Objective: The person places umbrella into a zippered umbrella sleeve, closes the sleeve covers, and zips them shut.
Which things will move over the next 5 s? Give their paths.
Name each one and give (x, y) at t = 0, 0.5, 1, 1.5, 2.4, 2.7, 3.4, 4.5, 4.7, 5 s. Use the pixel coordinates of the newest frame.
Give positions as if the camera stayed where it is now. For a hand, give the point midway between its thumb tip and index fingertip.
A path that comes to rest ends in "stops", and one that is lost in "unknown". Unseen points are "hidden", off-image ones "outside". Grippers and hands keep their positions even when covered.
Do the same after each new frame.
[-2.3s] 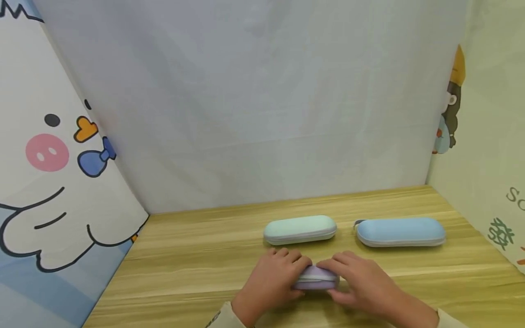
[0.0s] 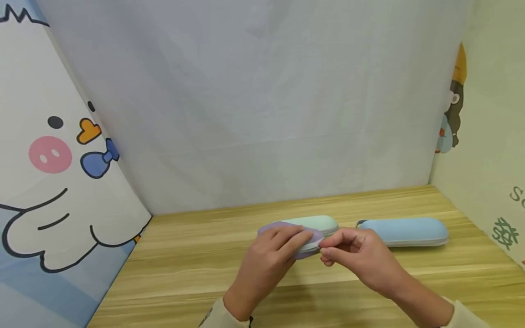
purple zippered umbrella case: (294, 240) (300, 235) (303, 237) (301, 229) (301, 226) (301, 227) (311, 224) (310, 238) (309, 240) (302, 235)
left hand: (301, 238) (298, 230) (298, 233) (278, 232) (276, 232) (280, 234) (304, 229) (295, 235) (296, 236) (289, 234)
right hand: (315, 246) (306, 240) (306, 232) (323, 222) (337, 222) (340, 220) (308, 239) (313, 229) (310, 231) (320, 228)

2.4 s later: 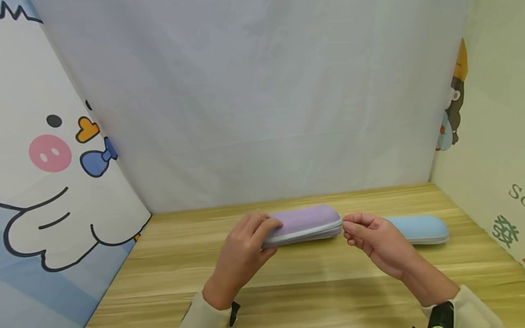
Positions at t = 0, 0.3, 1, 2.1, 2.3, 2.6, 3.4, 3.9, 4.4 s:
purple zippered umbrella case: (300, 225) (301, 225) (310, 222) (310, 236) (308, 239) (302, 234) (299, 228) (294, 221) hidden
left hand: (276, 231) (280, 233) (303, 228) (294, 234) (295, 235) (288, 233) (288, 228) (293, 223) unknown
right hand: (337, 220) (340, 218) (307, 237) (313, 228) (310, 230) (320, 227) (326, 227) (314, 235) unknown

